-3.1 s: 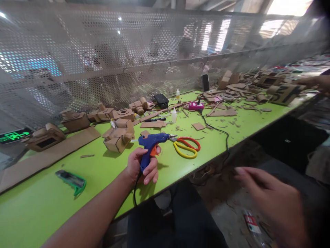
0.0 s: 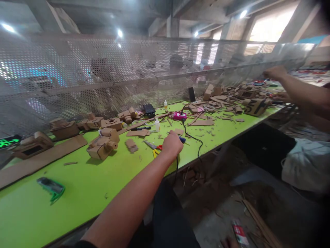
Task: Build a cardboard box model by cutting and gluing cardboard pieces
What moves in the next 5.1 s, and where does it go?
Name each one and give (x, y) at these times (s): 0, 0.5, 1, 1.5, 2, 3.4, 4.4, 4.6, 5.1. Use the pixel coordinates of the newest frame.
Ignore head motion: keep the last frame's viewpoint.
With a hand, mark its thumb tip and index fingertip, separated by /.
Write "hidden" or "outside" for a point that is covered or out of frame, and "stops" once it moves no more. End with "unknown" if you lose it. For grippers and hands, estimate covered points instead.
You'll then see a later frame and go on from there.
left hand: (179, 141)/(174, 135) (185, 156)/(187, 155) (125, 199)/(128, 192) (99, 213)/(101, 204) (111, 175)/(112, 169) (110, 145)/(111, 146) (104, 150)/(88, 138) (102, 151)/(90, 139) (100, 153)/(85, 138)
right hand: (216, 215)/(219, 219) (199, 185)/(194, 181) (139, 196)/(127, 197) (115, 210)/(93, 214) (121, 172)/(110, 171) (116, 146)/(108, 143) (120, 134)/(121, 135) (118, 133)/(119, 134) (110, 128)/(113, 130)

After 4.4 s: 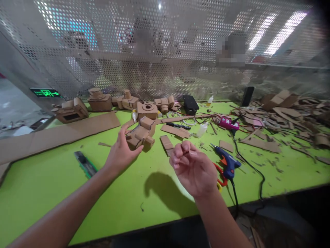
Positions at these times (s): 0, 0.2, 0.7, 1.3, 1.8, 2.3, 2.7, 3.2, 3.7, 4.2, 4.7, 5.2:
cardboard camera model: (141, 134) (141, 134) (141, 133) (142, 134) (140, 132) (143, 135) (144, 138) (152, 144) (150, 142) (149, 142) (142, 131) (145, 132)
left hand: (142, 145)/(128, 125) (139, 145)/(129, 126) (138, 148)/(127, 128) (136, 147)/(126, 128) (136, 148)/(123, 127) (137, 148)/(127, 132) (140, 149)/(132, 133) (128, 138)/(128, 139) (132, 148)/(141, 136) (137, 157)/(142, 137) (138, 153)/(128, 126) (142, 156)/(128, 128)
right hand: (188, 152)/(188, 153) (189, 152)/(189, 153) (180, 141)/(182, 145) (164, 135)/(163, 137) (164, 133)/(164, 139) (162, 134)/(163, 124) (157, 136)/(156, 127) (157, 133)/(161, 130) (155, 136)/(160, 129) (152, 142)/(160, 128) (155, 142)/(162, 134) (142, 150)/(148, 150)

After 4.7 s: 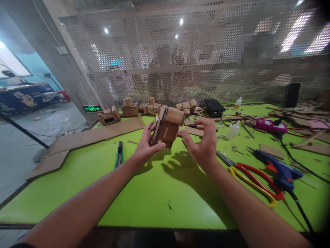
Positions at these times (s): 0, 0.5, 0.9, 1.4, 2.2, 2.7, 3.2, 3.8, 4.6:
cardboard camera model: (168, 127) (171, 127) (171, 126) (171, 127) (167, 125) (171, 124) (171, 122) (169, 122) (176, 125)
left hand: (165, 145)/(155, 122) (169, 148)/(155, 123) (170, 149)/(154, 123) (170, 149)/(155, 123) (169, 146)/(153, 123) (174, 149)/(152, 121) (176, 149)/(151, 121) (172, 145)/(149, 121) (173, 146)/(156, 122)
right hand: (182, 133)/(189, 126) (169, 143)/(174, 145) (169, 143)/(174, 144) (170, 143)/(173, 144) (174, 143)/(172, 142) (170, 143)/(167, 144) (171, 145)/(170, 146) (168, 141)/(166, 143) (169, 143)/(173, 144)

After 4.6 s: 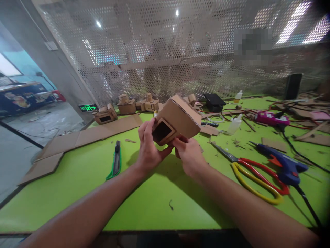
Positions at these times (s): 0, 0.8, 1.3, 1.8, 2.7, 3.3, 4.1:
cardboard camera model: (176, 121) (162, 120) (166, 122) (169, 124) (160, 122) stops
left hand: (173, 143)/(153, 118) (158, 131)/(157, 123) (160, 135)/(158, 126) (163, 138)/(162, 126) (159, 137)/(157, 126) (161, 141)/(153, 123) (160, 139)/(152, 123)
right hand: (169, 141)/(173, 142) (171, 134)/(177, 131) (175, 137)/(170, 133) (177, 138)/(169, 138) (189, 129)/(185, 130) (174, 136)/(173, 135) (190, 128)/(189, 130)

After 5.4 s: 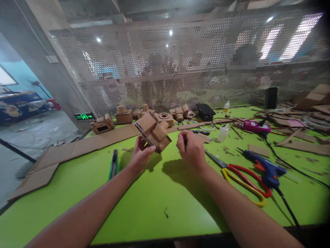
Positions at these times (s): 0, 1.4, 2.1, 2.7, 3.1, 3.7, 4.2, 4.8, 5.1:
cardboard camera model: (153, 132) (151, 134) (156, 167) stops
left hand: (155, 148)/(147, 133) (154, 147)/(141, 132) (152, 180)/(145, 174) unknown

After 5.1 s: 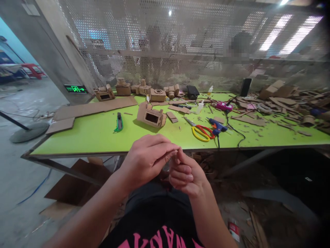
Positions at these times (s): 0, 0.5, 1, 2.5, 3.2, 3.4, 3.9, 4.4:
cardboard camera model: (151, 116) (151, 116) (151, 116) (150, 123) (147, 125) (146, 123) (146, 123) (146, 126)
left hand: (174, 152)/(179, 150) (169, 154)/(173, 155) (155, 142)/(156, 144) (141, 129)/(133, 116) (136, 129)/(133, 124) (134, 130)/(131, 123) (136, 129)/(133, 124) (132, 130)/(130, 126)
right hand: (179, 149)/(178, 163) (175, 152)/(177, 165) (170, 147)/(168, 157) (161, 121)/(161, 114) unknown

